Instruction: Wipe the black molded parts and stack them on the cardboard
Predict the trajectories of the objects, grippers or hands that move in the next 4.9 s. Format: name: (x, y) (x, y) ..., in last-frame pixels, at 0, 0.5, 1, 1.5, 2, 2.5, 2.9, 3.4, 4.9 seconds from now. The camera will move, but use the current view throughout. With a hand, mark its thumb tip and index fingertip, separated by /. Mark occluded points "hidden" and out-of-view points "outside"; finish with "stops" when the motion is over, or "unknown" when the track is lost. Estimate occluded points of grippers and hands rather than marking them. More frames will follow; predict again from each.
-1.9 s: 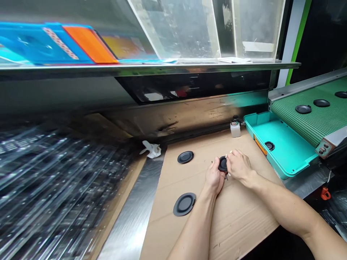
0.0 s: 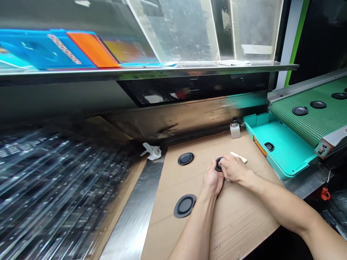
black round molded part: (220, 164) (220, 165) (218, 164) (215, 163) (215, 165) (214, 163) (210, 159) (210, 162) (223, 173)
small white cloth: hidden (232, 183) (234, 185) (255, 153) (255, 153) (255, 153) (255, 153) (243, 150) (227, 179)
cream half-round sponge: (239, 157) (239, 157) (239, 157) (232, 157) (219, 157) (229, 155) (223, 157) (219, 159) (219, 159)
left hand: (215, 159)/(222, 157) (216, 159)/(223, 157) (210, 161)/(219, 154) (206, 161)/(215, 154) (208, 160)/(217, 155) (205, 161)/(214, 154) (199, 157)/(212, 152) (201, 159)/(216, 154) (222, 156)/(228, 168)
right hand: (222, 165)/(221, 166) (221, 168)/(221, 170) (225, 171)/(223, 174) (232, 162)/(233, 158) (219, 168)/(215, 164) (229, 160)/(230, 158) (227, 159)/(231, 157) (247, 150)/(244, 150) (224, 163)/(226, 167)

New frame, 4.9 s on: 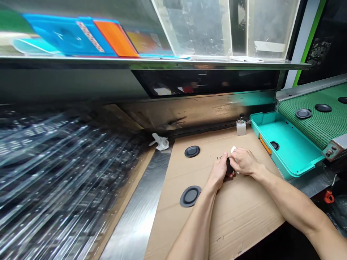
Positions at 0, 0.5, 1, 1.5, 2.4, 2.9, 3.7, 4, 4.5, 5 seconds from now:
black round molded part: (229, 167) (229, 164) (230, 165) (216, 160) (224, 158) (227, 156) (225, 159) (226, 164) (210, 152) (200, 146)
small white cloth: (235, 173) (236, 170) (237, 172) (250, 162) (262, 160) stops
cream half-round sponge: (234, 149) (234, 149) (234, 149) (234, 149) (243, 144) (240, 148) (238, 147) (238, 149) (248, 147) (259, 142)
left hand: (230, 150)/(235, 163) (228, 152)/(233, 160) (228, 153)/(233, 160) (214, 156)/(224, 154) (216, 153)/(223, 149) (236, 155)/(222, 144) (230, 154)/(228, 158) (235, 166)/(230, 157) (217, 156)/(213, 142) (203, 151)/(204, 140)
right hand: (231, 157)/(233, 161) (230, 156)/(229, 160) (230, 157)/(229, 160) (247, 149)/(247, 150) (237, 151)/(237, 150) (237, 155)/(237, 153) stops

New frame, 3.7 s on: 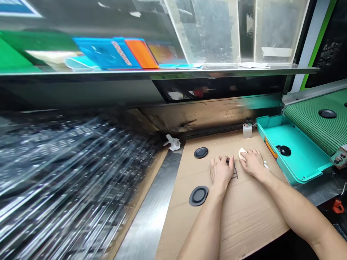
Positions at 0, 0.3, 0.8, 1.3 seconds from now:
black round molded part: (229, 162) (231, 168) (215, 155) (206, 149)
cream half-round sponge: (242, 153) (242, 154) (249, 153) (257, 149)
left hand: (234, 157)/(232, 161) (239, 169)/(235, 160) (222, 159)/(219, 145) (209, 154)/(210, 143)

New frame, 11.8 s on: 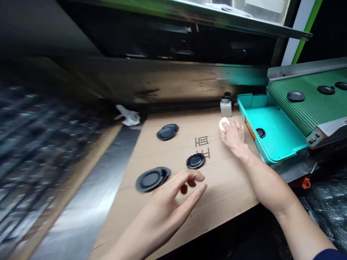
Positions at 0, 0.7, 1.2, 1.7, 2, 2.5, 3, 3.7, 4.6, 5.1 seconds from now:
black round molded part: (196, 161) (198, 136) (193, 140) (196, 141) (192, 144) (194, 144) (197, 141) (193, 144) (190, 139) (188, 139)
small white cloth: (236, 141) (216, 137) (198, 133) (201, 146) (198, 157) (200, 146) (202, 135) (198, 158) (214, 94) (209, 91)
cream half-round sponge: (224, 124) (220, 131) stops
left hand: (201, 187)/(196, 184) (194, 130)/(204, 129) (188, 133)/(200, 131) (191, 133)/(203, 132) (193, 135)/(201, 136) (195, 136)/(204, 135) (190, 135)/(201, 133) (195, 135)/(205, 134) (181, 131)/(194, 128) (180, 130)/(193, 128)
right hand: (223, 131)/(223, 128) (220, 135)/(224, 127) (201, 134)/(201, 135) (200, 140)/(201, 142) (195, 142)/(197, 144) (197, 139)/(199, 141) (201, 140)/(203, 140) (198, 142)/(200, 145) (219, 96)/(219, 95) (214, 93)/(215, 94)

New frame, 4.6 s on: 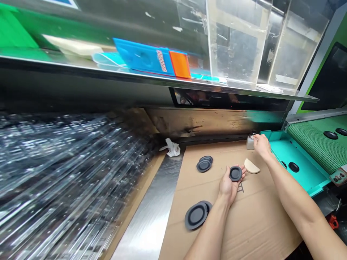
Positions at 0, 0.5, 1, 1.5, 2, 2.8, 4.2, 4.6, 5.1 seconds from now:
small white cloth: (252, 136) (251, 135) (240, 167) (244, 181) (248, 167) (272, 170) stops
cream half-round sponge: (252, 166) (252, 166) (252, 166) (252, 166) (252, 166) (246, 160) (243, 173) (241, 168) (246, 163)
right hand: (256, 137)/(253, 136) (254, 136)/(252, 135) (240, 171)/(238, 172) (241, 172)/(240, 173) (244, 172)/(242, 173) (246, 168)/(245, 165) (244, 173)/(240, 170) (244, 169)/(241, 164) (247, 163)/(247, 158)

